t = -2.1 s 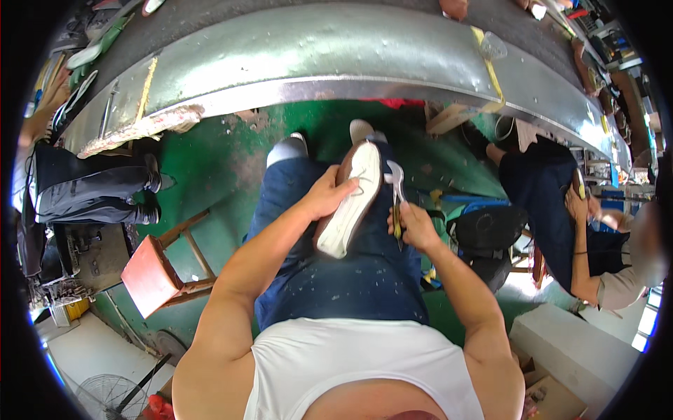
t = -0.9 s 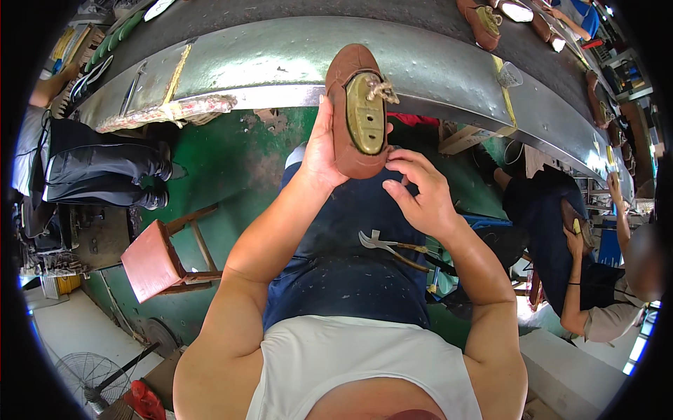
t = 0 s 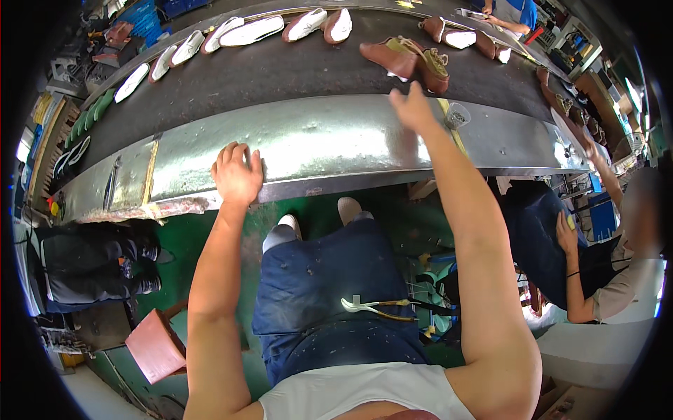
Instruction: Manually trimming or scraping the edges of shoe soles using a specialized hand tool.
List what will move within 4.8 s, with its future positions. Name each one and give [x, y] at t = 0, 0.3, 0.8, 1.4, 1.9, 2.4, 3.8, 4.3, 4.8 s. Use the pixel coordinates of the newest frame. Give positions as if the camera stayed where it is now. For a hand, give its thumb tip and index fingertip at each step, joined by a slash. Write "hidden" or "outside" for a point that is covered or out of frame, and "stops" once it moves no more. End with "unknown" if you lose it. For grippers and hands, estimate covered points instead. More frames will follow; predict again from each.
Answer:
brown leather shoe with white sole: [391, 58] [394, 72] [398, 70] [406, 62] [432, 67] stops
brown leather shoe with white sole: [187, 48] [187, 48] [187, 48] [187, 48] [187, 48] [187, 48] [189, 60] [194, 55] [183, 126]
brown leather shoe with white sole: [163, 63] [163, 63] [163, 63] [163, 63] [163, 63] [163, 63] hidden [173, 61] [154, 136]
left hand: [250, 155]/[237, 147] [247, 160]/[236, 151] [246, 165]/[235, 153] [247, 169]/[236, 154] [255, 160]/[243, 150] [255, 163]/[243, 152] [181, 49]/[170, 65] [183, 68]/[176, 77] [149, 167]/[147, 178]
right hand: [387, 92]/[397, 87] [373, 111]/[387, 97] [412, 86]/[430, 62] [398, 77]/[419, 61] [387, 100]/[399, 92] [388, 99]/[399, 92] [403, 114]/[409, 104] [390, 114]/[396, 103] [376, 107]/[383, 92]

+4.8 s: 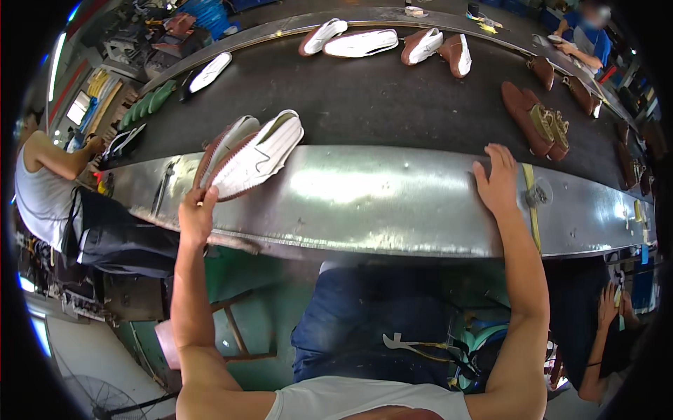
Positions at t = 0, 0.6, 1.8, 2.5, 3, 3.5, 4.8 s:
metal lasting pliers with yellow handles: [410, 345] [406, 366] [411, 265] [387, 330] [383, 327] [386, 308] [410, 355]
brown leather shoe with white sole: [260, 156] [265, 180] [355, 365] [352, 356] [351, 347] [347, 343] [396, 350]
brown leather shoe with white sole: [224, 152] [228, 240] stops
left hand: [216, 188]/[213, 196] [289, 146]/[273, 127] [359, 334]/[360, 303] [350, 319]/[351, 292] [347, 307]/[347, 286] [344, 312]/[344, 288] [381, 347]/[386, 328]
right hand: [479, 168]/[489, 151] [415, 382]/[422, 363] [392, 299]/[395, 288] [384, 351]/[384, 345] [389, 349]/[396, 343] [371, 339]/[388, 322] [427, 367]/[426, 352]

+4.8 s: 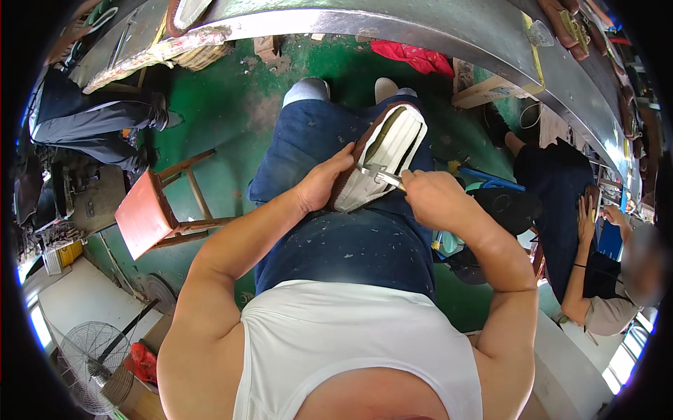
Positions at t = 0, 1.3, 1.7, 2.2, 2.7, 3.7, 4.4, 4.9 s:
metal lasting pliers with yellow handles: [392, 180] [394, 156] [416, 152] [395, 185] [387, 194] [385, 177] [340, 152] [353, 168]
brown leather shoe with white sole: [379, 157] [380, 145] [376, 150] [374, 151] [373, 153] [379, 152] [353, 146] [351, 144]
left hand: [358, 161]/[362, 147] [362, 154]/[352, 130] [367, 163]/[379, 138] [372, 136]/[384, 146] [372, 148]/[387, 147] [348, 187]/[348, 137] [317, 172]/[328, 134] [317, 180]/[326, 132]
right hand: [414, 196]/[412, 176] [406, 172]/[410, 159] [417, 176]/[422, 171] [409, 204]/[412, 178] [396, 210]/[401, 195] [392, 195]/[399, 200] [350, 177]/[360, 169] [362, 181]/[368, 177]

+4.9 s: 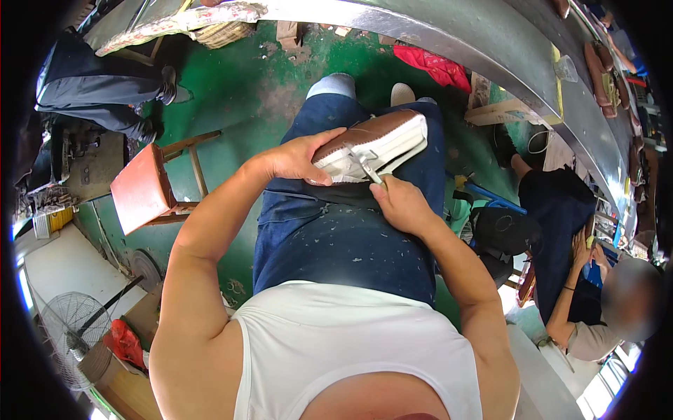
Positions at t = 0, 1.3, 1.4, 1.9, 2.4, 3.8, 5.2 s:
metal lasting pliers with yellow handles: [369, 171] [413, 162] [408, 164] [414, 169] [431, 135] [401, 192] [421, 190]
brown leather shoe with white sole: [370, 147] [393, 157] [394, 155] [398, 155] [396, 156] [396, 156] [397, 147]
left hand: [331, 178]/[345, 130] [386, 127]/[397, 124] [392, 125]/[398, 119] [396, 137]/[407, 117] [400, 144]/[389, 109] [399, 155]/[396, 128] [397, 122]/[395, 122]
right hand: [377, 185]/[382, 182] [415, 189]/[421, 184] [405, 184]/[408, 183] [415, 180]/[400, 182] [432, 148]/[425, 162] [407, 209]/[412, 205] [423, 201]/[413, 212]

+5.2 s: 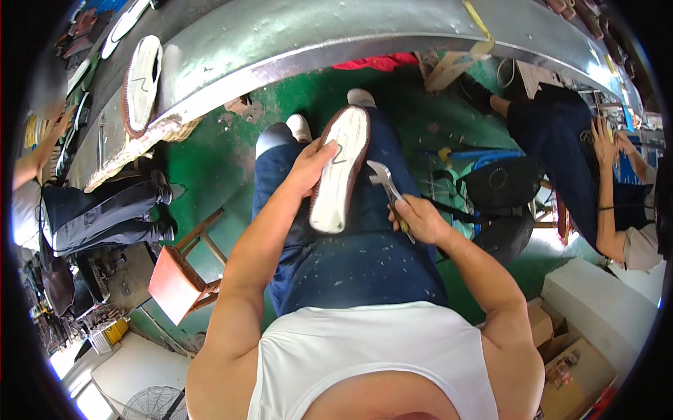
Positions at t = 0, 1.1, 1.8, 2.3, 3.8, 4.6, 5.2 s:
metal lasting pliers with yellow handles: [391, 192] [396, 181] [394, 182] [356, 192] [312, 155] [336, 145] [390, 170]
brown leather shoe with white sole: [340, 169] outside outside stops
brown leather shoe with white sole: [141, 86] [141, 86] [165, 123] [307, 183] [325, 215] [327, 179] [352, 173]
left hand: [334, 144]/[340, 142] outside [144, 74]/[149, 66] [278, 173]/[266, 134] [310, 252]/[276, 199] [295, 198]/[293, 174] [323, 212]/[333, 169]
right hand: [397, 202]/[395, 215] [406, 181]/[393, 201] [402, 182]/[391, 203] [364, 220]/[360, 208] [307, 196]/[296, 175] [331, 161]/[340, 161] [390, 202]/[391, 189]

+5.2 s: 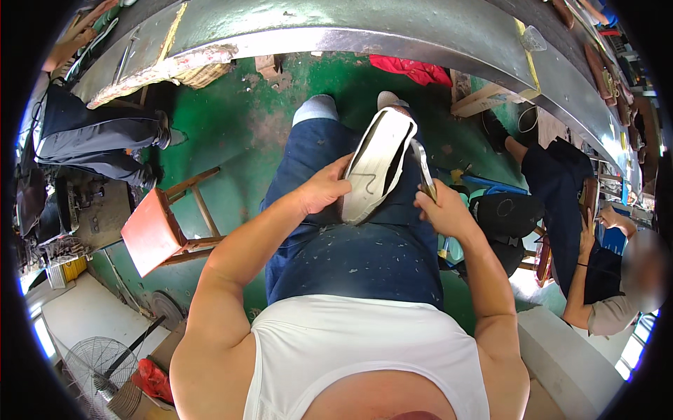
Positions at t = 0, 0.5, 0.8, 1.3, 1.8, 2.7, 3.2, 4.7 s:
metal lasting pliers with yellow handles: [424, 170] [395, 187] [391, 185] [417, 166] [407, 146] [439, 177] [411, 168] [406, 187]
brown leather shoe with white sole: [376, 165] [381, 168] [381, 161] [383, 162] [382, 165] [390, 146] [382, 168] [381, 167]
left hand: [354, 190]/[370, 153] [359, 158]/[367, 154] [350, 149]/[359, 147] [373, 165]/[382, 137] [364, 169]/[354, 148] [417, 105]/[406, 94] [370, 133]/[382, 138] [399, 147]/[394, 139]
right hand: [417, 199]/[418, 187] [413, 207]/[416, 193] [403, 205]/[406, 188] [421, 184]/[424, 182] [410, 163]/[419, 164] [431, 197]/[428, 192] [424, 187]/[427, 167] [420, 202]/[426, 195]

